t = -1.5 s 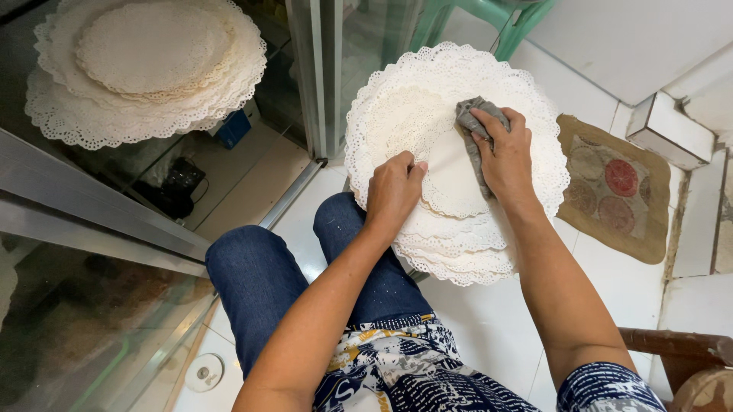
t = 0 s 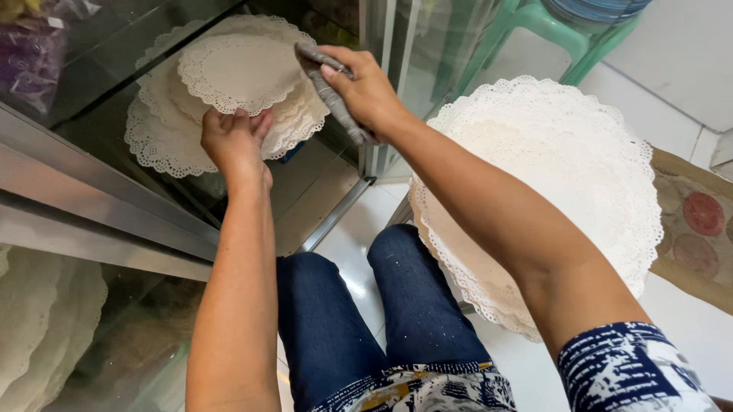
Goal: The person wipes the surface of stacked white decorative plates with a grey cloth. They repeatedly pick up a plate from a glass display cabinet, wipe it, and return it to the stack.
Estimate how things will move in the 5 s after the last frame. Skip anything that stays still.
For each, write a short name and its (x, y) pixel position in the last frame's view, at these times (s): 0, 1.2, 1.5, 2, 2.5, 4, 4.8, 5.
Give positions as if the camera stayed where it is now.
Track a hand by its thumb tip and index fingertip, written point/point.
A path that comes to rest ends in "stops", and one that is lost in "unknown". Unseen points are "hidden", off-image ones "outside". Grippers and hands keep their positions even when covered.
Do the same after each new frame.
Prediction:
grey cloth: (329, 92) (542, 133) (572, 188) (567, 196) (569, 195) (537, 184) (521, 186) (553, 179)
small white lace-edged doily plate: hidden (529, 202) (529, 202) (529, 202) (540, 207) (528, 214) (529, 215) (536, 215)
left hand: (239, 112)/(220, 106) (458, 178)/(461, 152) (473, 194)/(477, 169) (486, 198)/(488, 172) (506, 207)/(489, 169) (494, 221)/(498, 216) stops
right hand: (327, 69)/(315, 49) (556, 114)/(549, 89) (586, 175)/(582, 154) (585, 182)/(581, 163) (591, 180)/(586, 162) (541, 195)/(534, 173) (527, 200)/(519, 176) (559, 191)/(556, 166)

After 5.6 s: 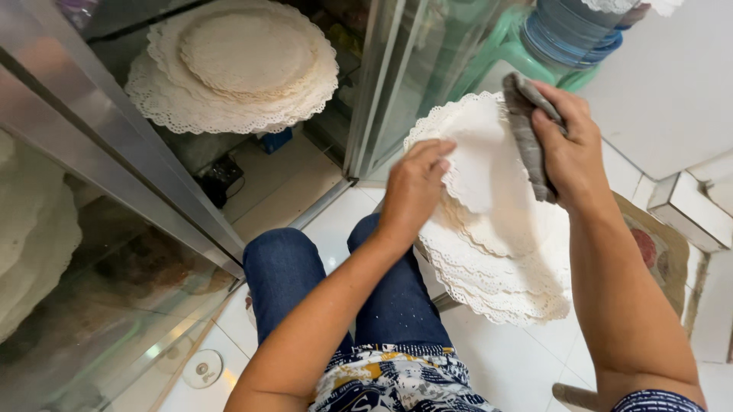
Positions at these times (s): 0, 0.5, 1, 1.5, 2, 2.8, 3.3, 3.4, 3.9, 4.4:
grey cloth: (525, 128) (407, 62) (337, 61) (307, 69) (395, 68) (528, 179) (516, 197) (517, 197) stops
small white lace-edged doily plate: (487, 154) (345, 79) (267, 43) (249, 43) (247, 56) stops
left hand: (444, 164)/(453, 143) (310, 99)/(306, 71) (252, 88)/(241, 63) (253, 90)/(221, 63) (261, 102)/(222, 68) (434, 192)/(432, 164) (449, 201)/(446, 172) (450, 200)/(448, 170) (459, 202)/(456, 173) (473, 210)/(446, 168)
right hand: (540, 116)/(533, 83) (409, 37)/(401, 12) (339, 36)/(332, 20) (307, 46)/(301, 34) (400, 43)/(394, 21) (540, 169)/(540, 146) (532, 182)/(530, 162) (532, 184)/(531, 161) (534, 185)/(533, 164) (538, 181)/(536, 163)

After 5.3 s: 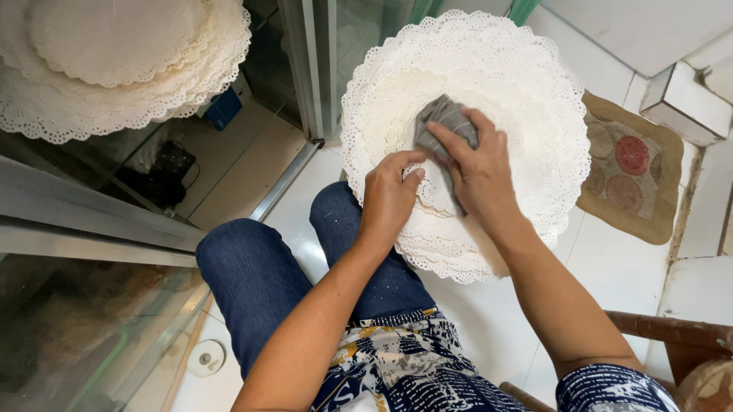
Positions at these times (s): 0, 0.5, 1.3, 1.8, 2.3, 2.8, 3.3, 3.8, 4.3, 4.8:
grey cloth: (441, 132) (472, 108) (463, 117) (480, 116) (424, 132) (481, 115) (463, 109) (286, 31) (205, 14) (196, 35)
small white lace-edged doily plate: (460, 158) (462, 151) (458, 152) (460, 156) (454, 160) (461, 159) (419, 118) (236, 36) (113, 9) (112, 11)
left hand: (420, 169)/(424, 157) (417, 172)/(422, 161) (418, 177)/(419, 163) (414, 178)/(418, 164) (417, 180)/(418, 167) (416, 180)/(422, 167) (385, 164)/(388, 137) (212, 91)/(201, 65) (121, 56)/(88, 30) (128, 60)/(59, 27)
right hand: (438, 149)/(431, 121) (477, 123)/(467, 88) (465, 135)/(464, 103) (480, 133)/(479, 100) (426, 155)/(417, 127) (482, 130)/(484, 97) (472, 98)/(461, 57) (277, 6)/outside outside (185, 12)/outside

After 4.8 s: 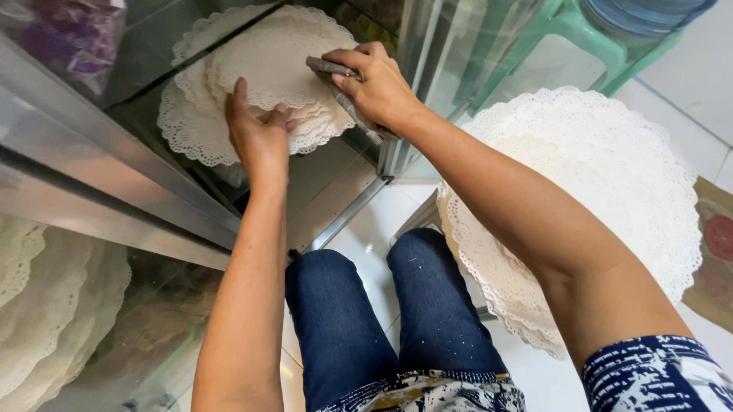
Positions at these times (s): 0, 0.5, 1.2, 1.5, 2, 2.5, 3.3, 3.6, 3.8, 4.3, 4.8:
grey cloth: (340, 95) (426, 114) (578, 211) (576, 214) (576, 212) (575, 213) (575, 213) (576, 214) (574, 215) (584, 218) (588, 221)
left hand: (282, 110)/(238, 81) (353, 156)/(326, 125) (512, 251)/(508, 222) (515, 250)/(508, 220) (524, 254)/(518, 221) (531, 257)/(524, 224) (543, 245)/(554, 212) (533, 241)/(543, 209) (533, 234)/(540, 205) (544, 227)/(517, 198) (557, 251)/(541, 207)
right hand: (339, 77)/(326, 55) (428, 104)/(413, 75) (590, 202)/(587, 173) (585, 205)/(584, 178) (585, 207)/(585, 180) (583, 210)/(583, 181) (580, 211)/(580, 182) (583, 211)/(582, 184) (581, 213)/(582, 185) (591, 211)/(591, 183) (602, 211)/(600, 184)

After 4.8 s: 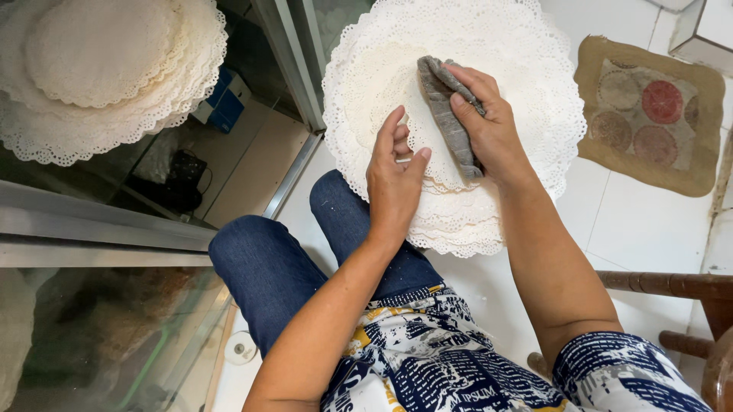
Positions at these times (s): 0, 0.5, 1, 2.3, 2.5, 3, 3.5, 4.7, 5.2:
grey cloth: (444, 112) (445, 111) (446, 112) (458, 99) (419, 121) (439, 94) (414, 123) (444, 94) (424, 45)
small white lace-edged doily plate: (451, 130) (455, 130) (455, 131) (450, 130) (449, 133) (444, 133) (447, 134) (448, 130) (425, 103)
left hand: (427, 152)/(401, 111) (413, 147)/(397, 106) (412, 141)/(407, 121) (405, 137)/(411, 123) (408, 138)/(399, 117) (402, 138)/(410, 118) (408, 140)/(414, 136) (410, 142)/(421, 131) (387, 129)/(395, 102)
right hand: (451, 97)/(446, 69) (453, 96)/(447, 70) (454, 98)/(448, 72) (465, 81)/(467, 49) (429, 119)/(417, 91) (445, 104)/(431, 75) (420, 131)/(412, 103) (450, 110)/(437, 82) (437, 37)/outside

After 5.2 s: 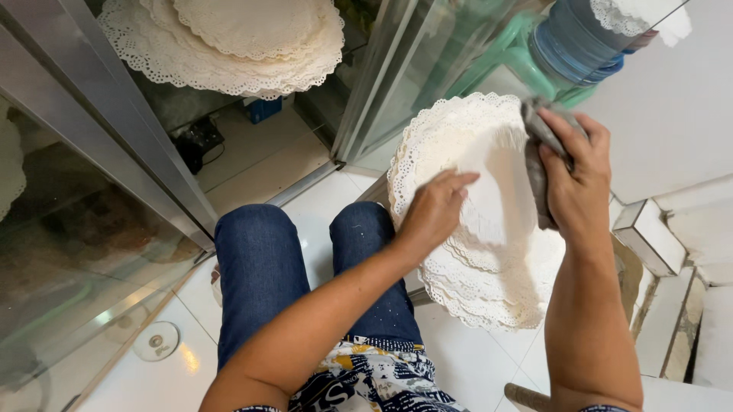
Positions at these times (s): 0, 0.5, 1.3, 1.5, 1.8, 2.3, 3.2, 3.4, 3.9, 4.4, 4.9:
grey cloth: (538, 149) (377, 53) (344, 52) (410, 85) (501, 151) (507, 204) (507, 208) (538, 205) (478, 187) (548, 178) (499, 182)
small white lace-edged doily plate: (498, 187) (306, 3) (251, 22) stops
small white lace-edged doily plate: hidden hidden hidden hidden (483, 217) (483, 217) (490, 219) (506, 218) (487, 219) stops
left hand: (465, 192)/(478, 175) (282, 32)/outside (251, 42)/outside (314, 84)/(301, 43) (421, 179)/(425, 152) (444, 202)/(448, 174) (473, 227)/(468, 184) (471, 213)/(491, 199) (460, 217)/(462, 204) (462, 218)/(470, 205) (460, 217)/(468, 205)
right hand: (550, 148)/(545, 115) (379, 36)/(367, 2) (341, 30)/(333, 7) (405, 54)/(398, 39) (506, 142)/(503, 111) (519, 190)/(521, 168) (519, 195)/(523, 174) (551, 200)/(561, 180) (473, 198)/(481, 173) (544, 183)/(555, 158) (496, 197)/(497, 171)

